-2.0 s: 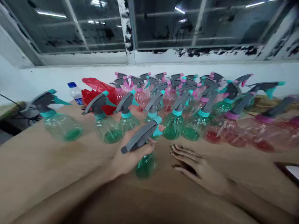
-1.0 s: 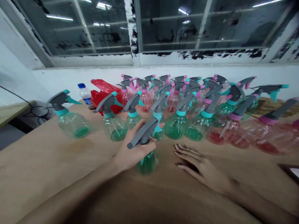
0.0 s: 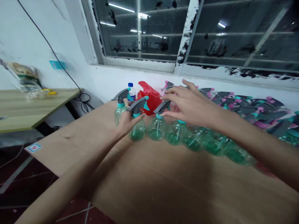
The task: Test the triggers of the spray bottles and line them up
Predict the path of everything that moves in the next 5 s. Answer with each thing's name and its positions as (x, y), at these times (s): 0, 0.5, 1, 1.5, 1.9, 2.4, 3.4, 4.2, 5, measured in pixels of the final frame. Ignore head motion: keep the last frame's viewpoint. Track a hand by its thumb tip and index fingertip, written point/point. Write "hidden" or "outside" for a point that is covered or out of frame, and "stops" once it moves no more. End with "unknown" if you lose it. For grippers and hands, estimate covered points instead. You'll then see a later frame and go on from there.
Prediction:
green spray bottle with grey and teal trigger: (137, 122) (138, 117) (140, 117) (138, 116) (138, 116) (141, 111) stops
green spray bottle with grey and teal trigger: (158, 123) (157, 123) (156, 124) (155, 125) (154, 128) (160, 148) (211, 169) (211, 169) (204, 164)
left hand: (144, 114)/(142, 112) (145, 110)/(144, 108) (147, 111)/(143, 103) (139, 122)/(134, 110) (139, 123)/(135, 111) (163, 163)/(158, 138) (235, 188)/(225, 164) (247, 168)/(260, 153) (234, 159)/(244, 157)
right hand: (163, 113)/(162, 101) (155, 113)/(157, 109) (153, 119)/(157, 110) (151, 121)/(154, 111) (151, 124)/(154, 114) (162, 147)/(165, 133) (235, 200)/(237, 153) (227, 200)/(216, 159) (234, 189)/(226, 164)

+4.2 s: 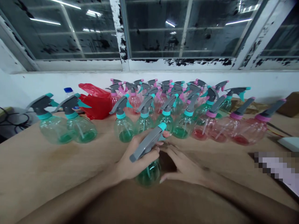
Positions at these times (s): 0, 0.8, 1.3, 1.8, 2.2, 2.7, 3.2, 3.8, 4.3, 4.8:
green spray bottle with grey and teal trigger: (149, 159) (143, 155) stops
left hand: (160, 149)/(169, 132) (150, 145)/(160, 140) (151, 144)/(161, 134) (151, 145)/(160, 133) (151, 144)/(160, 132) (151, 144)/(160, 134) (152, 144)/(159, 138) (151, 146)/(160, 137) (154, 142)/(161, 132) (153, 142)/(161, 133)
right hand: (162, 183)/(156, 148) (176, 168)/(171, 147) (176, 167)/(170, 148) (176, 164)/(170, 148) stops

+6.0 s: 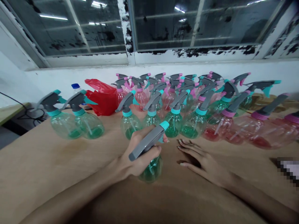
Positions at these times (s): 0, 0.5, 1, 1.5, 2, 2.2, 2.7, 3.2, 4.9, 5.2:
left hand: (159, 146)/(165, 142) (161, 140)/(168, 132) (160, 141)/(168, 130) (161, 140)/(167, 131) (161, 141)/(167, 130) (162, 141)/(168, 131) (162, 143)/(168, 135) (159, 143)/(165, 138) (162, 142)/(167, 139) unknown

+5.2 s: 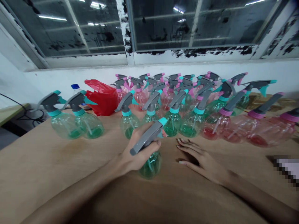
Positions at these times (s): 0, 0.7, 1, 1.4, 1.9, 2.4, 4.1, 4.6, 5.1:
green spray bottle with grey and teal trigger: (150, 153) (152, 152) (153, 151) (155, 152) (150, 152) hidden (107, 122) (108, 119) (108, 119)
green spray bottle with grey and teal trigger: (128, 119) (128, 119) (128, 119) (128, 119) (128, 119) (128, 119) (123, 123) (120, 131) (121, 160)
right hand: (183, 163)/(177, 146) (182, 163)/(177, 146) (183, 163)/(177, 146) (183, 162)/(178, 145) (183, 163)/(177, 147) (175, 160)/(171, 145) (122, 117)/(123, 112) (117, 125)/(119, 116) (120, 154)/(129, 142)

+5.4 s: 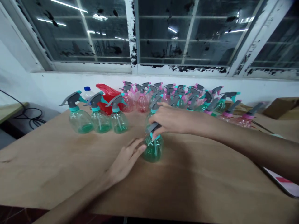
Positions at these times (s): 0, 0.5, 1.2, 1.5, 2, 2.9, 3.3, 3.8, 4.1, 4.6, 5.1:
green spray bottle with grey and teal trigger: (153, 144) (174, 142) (175, 140) (176, 139) (174, 139) stops
left hand: (145, 146)/(149, 139) (171, 153)/(166, 137) (189, 144)/(186, 117) (193, 138)/(194, 124) (184, 131)/(189, 125) (183, 131)/(185, 124) (183, 132)/(186, 125) (183, 129)/(185, 123) stops
right hand: (152, 139)/(155, 132) (187, 135)/(181, 108) (192, 162)/(188, 147) (191, 160)/(187, 147) (184, 155)/(182, 145) (184, 152)/(179, 139) stops

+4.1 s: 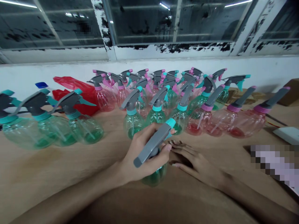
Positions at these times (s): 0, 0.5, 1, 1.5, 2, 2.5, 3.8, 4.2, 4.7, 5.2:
left hand: (169, 147)/(172, 135) (168, 147)/(173, 135) (167, 146)/(173, 135) (168, 146)/(172, 136) (167, 146)/(171, 137) (164, 146)/(171, 137) (165, 145)/(170, 134) (165, 146)/(171, 136) (160, 148)/(167, 144) (162, 147)/(169, 134)

